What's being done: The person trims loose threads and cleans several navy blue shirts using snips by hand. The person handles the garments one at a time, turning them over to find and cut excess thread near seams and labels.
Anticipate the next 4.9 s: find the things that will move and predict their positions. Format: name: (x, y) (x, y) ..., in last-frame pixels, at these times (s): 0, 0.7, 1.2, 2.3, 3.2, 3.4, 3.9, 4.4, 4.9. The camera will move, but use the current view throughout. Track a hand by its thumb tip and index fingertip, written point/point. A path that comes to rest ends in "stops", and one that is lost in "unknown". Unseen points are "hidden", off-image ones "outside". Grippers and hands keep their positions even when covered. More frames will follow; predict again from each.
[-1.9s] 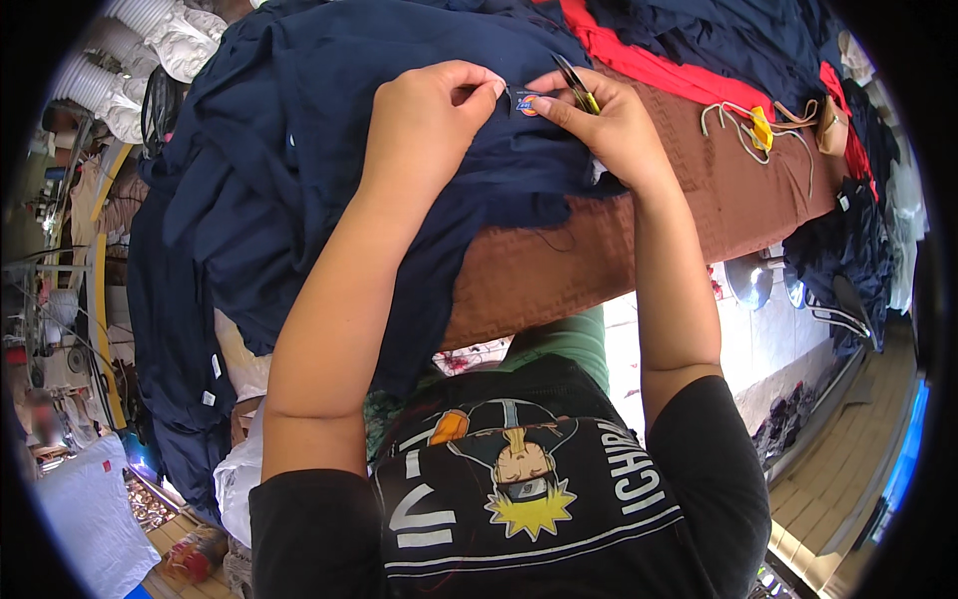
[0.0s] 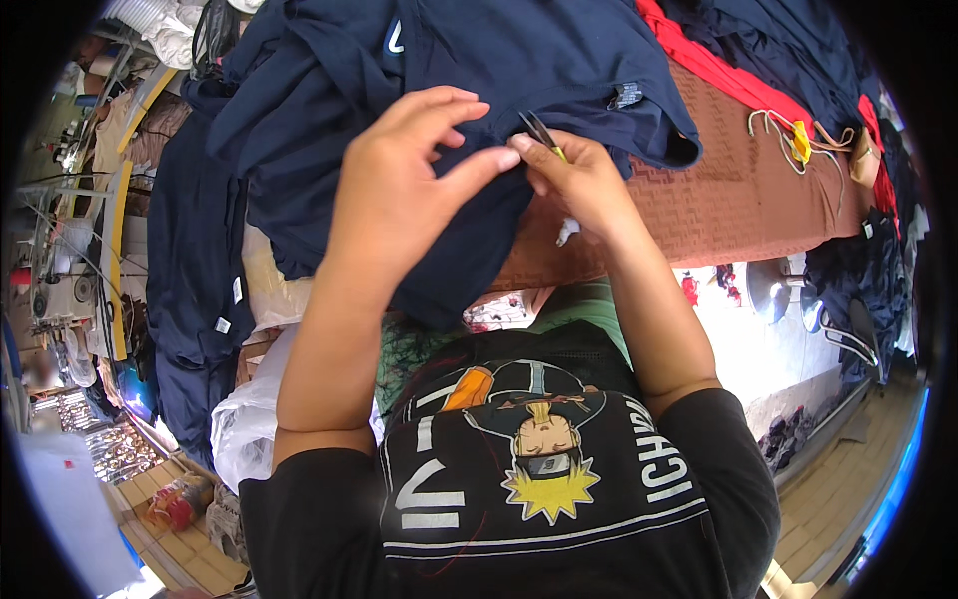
navy blue shirt with white logo: (442, 90) (443, 101) (441, 101) (452, 105) (455, 106) (451, 109) (448, 112) stops
yellow-handled thread snips: (551, 147) (565, 144) (575, 117) (565, 161) (562, 164) (584, 154) (571, 168) (560, 170) (559, 176)
left hand: (491, 150)/(481, 114) (506, 141)/(495, 129) (507, 138)/(502, 138) (473, 164)/(501, 131) (514, 157)/(515, 145) (514, 151)/(504, 142) (506, 145)/(503, 144) (506, 140)/(505, 138) (445, 245)/(448, 208)
right hand: (513, 143)/(523, 171) (525, 135)/(525, 155) (530, 105)/(524, 135) (510, 163)/(514, 155) (533, 167)/(544, 152) (546, 166)/(564, 141) (546, 174)/(557, 161) (538, 175)/(550, 164) (524, 183)/(531, 175)

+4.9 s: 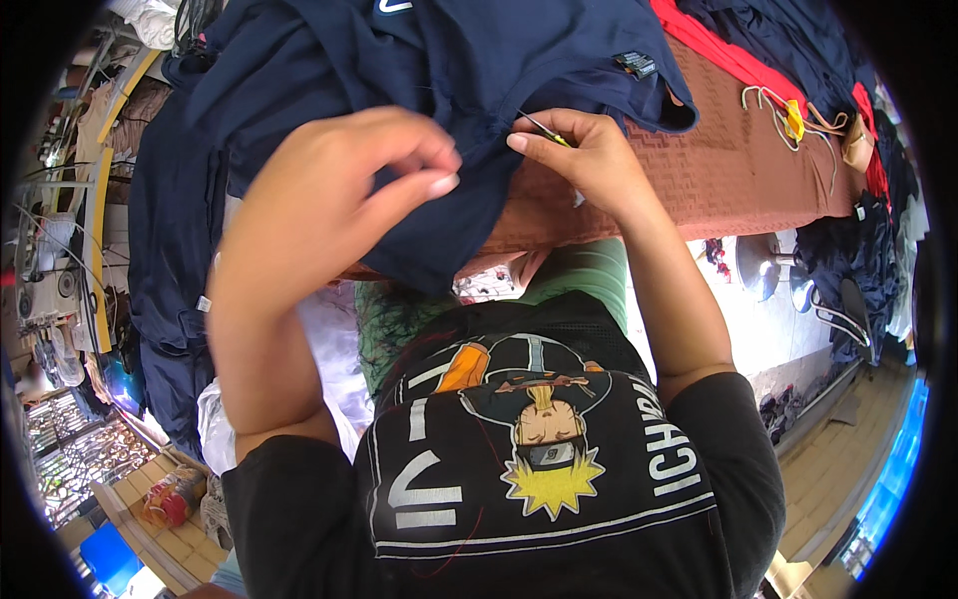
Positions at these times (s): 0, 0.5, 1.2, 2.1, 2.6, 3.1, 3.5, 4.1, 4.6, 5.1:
yellow-handled thread snips: (552, 135) (576, 130) (573, 137) (557, 142) (561, 123) (545, 150) (588, 121) (581, 118) (542, 143) (567, 130)
left hand: (437, 195)/(439, 158) (512, 135)/(520, 99) (504, 113)/(498, 112) (511, 106)/(506, 109) (486, 115)/(493, 95) (493, 107)/(495, 105) (501, 104)/(498, 101) (486, 137)/(466, 166) (470, 154)/(474, 124) (502, 140)/(502, 123)
right hand: (517, 141)/(524, 135) (535, 127)/(534, 122) (537, 138)/(539, 125) (532, 155)/(548, 139) (504, 135)/(517, 137) (529, 157)/(533, 132) (558, 132)/(581, 116) (559, 125)/(576, 112) (499, 148)/(505, 145) (520, 136)/(514, 139)

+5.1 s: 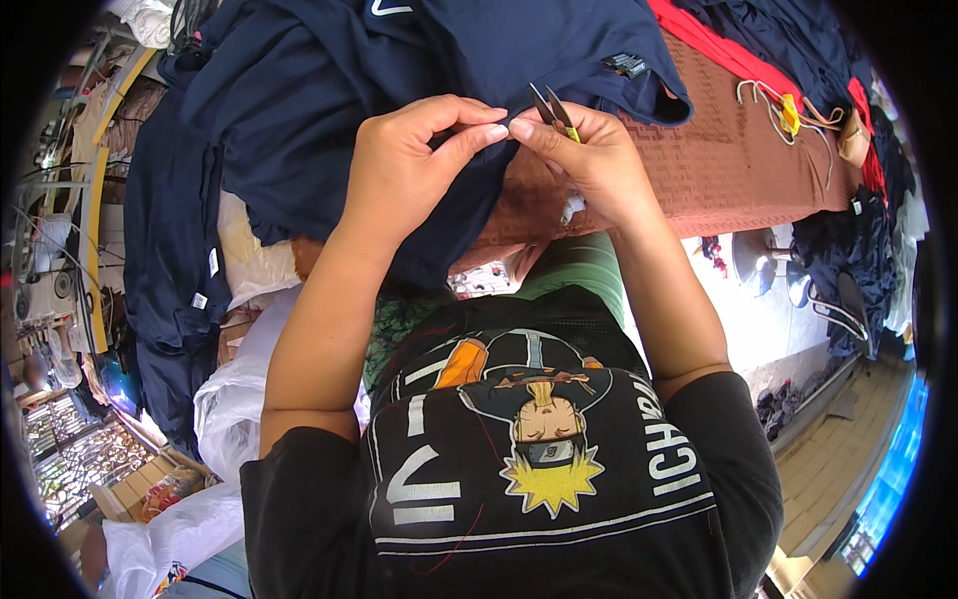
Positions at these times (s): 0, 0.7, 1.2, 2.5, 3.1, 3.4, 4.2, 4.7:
navy blue shirt with white logo: (434, 78) (431, 73) (407, 70) (420, 76) (418, 83) stops
yellow-handled thread snips: (561, 121) (559, 132) (580, 93) (581, 124) (574, 118) (552, 136) (579, 131) (569, 135)
left hand: (497, 131)/(497, 115) (494, 137)/(480, 102) (459, 113)/(474, 104) (483, 104)/(480, 94) (494, 131)/(494, 116) (496, 138)/(492, 126) (497, 111)/(496, 119) (510, 138)/(495, 149)
right hand: (514, 127)/(509, 131) (510, 145)/(506, 141) (518, 98)/(517, 92) (523, 129)/(526, 127) (529, 133)/(527, 132) (521, 149)/(531, 115) (557, 144)/(565, 122) (553, 146)/(561, 123)

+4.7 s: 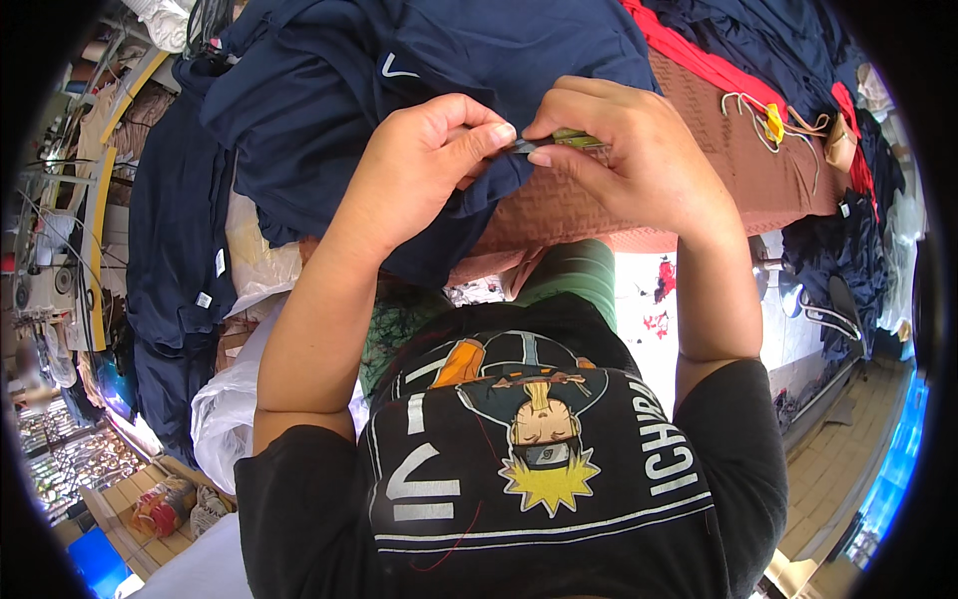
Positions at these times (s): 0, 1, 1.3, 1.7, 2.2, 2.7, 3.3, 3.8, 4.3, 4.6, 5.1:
navy blue shirt with white logo: (434, 90) (455, 62) (454, 61) (466, 67) (467, 79) (464, 82) (467, 77) (477, 77) (477, 79) (477, 82) (463, 87)
yellow-handled thread snips: (563, 141) (619, 139) (637, 145) (632, 148) (625, 147) (617, 159) (616, 165) (594, 184) (593, 183) (606, 169) (585, 168)
left hand: (511, 143)/(497, 154) (300, 262)/(397, 245) (516, 145)/(525, 90) (525, 118)/(508, 52) (515, 162)/(510, 107) (507, 133)/(504, 135) (513, 138)/(516, 132) (521, 187)/(528, 169) (526, 192)/(536, 179) (518, 165)/(524, 156) (509, 106)/(515, 114)
right hand: (549, 151)/(556, 130) (588, 119)/(593, 130) (635, 111)/(626, 147) (625, 112)/(610, 137) (563, 146)/(577, 142) (548, 168)/(568, 156) (564, 165)/(585, 140) (570, 193)/(588, 167) (568, 189)/(588, 166) (570, 177)/(588, 149) (556, 178)/(564, 150)

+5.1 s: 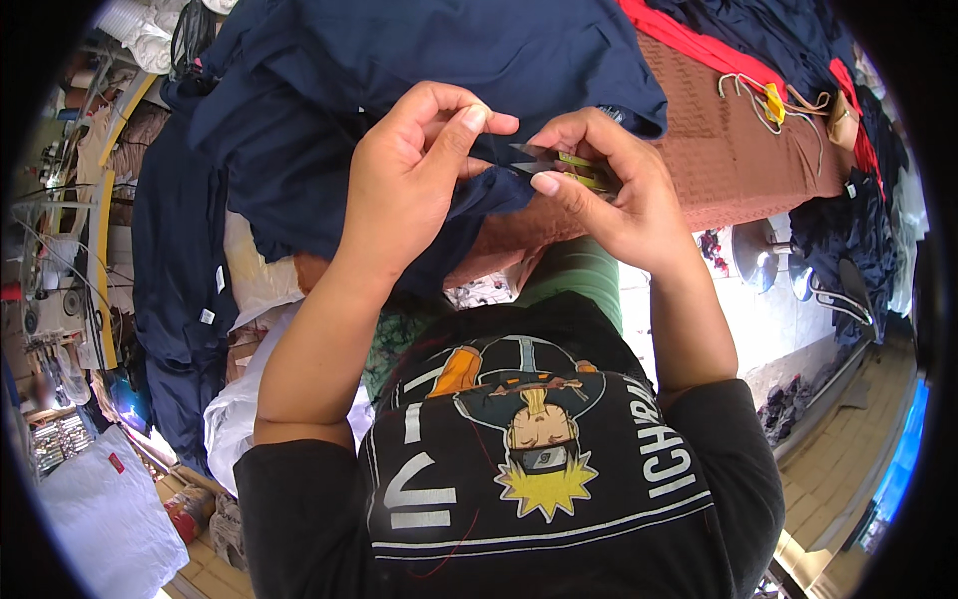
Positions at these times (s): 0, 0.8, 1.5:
navy blue shirt with white logo: (427, 93) (413, 150) (413, 150)
yellow-handled thread snips: (567, 165) (605, 154) (593, 200)
left hand: (479, 106)/(489, 114) (233, 235)/(324, 289) (348, 317)/(340, 301)
right hand: (536, 177)/(544, 147) (570, 171)/(585, 140) (551, 194)/(549, 183)

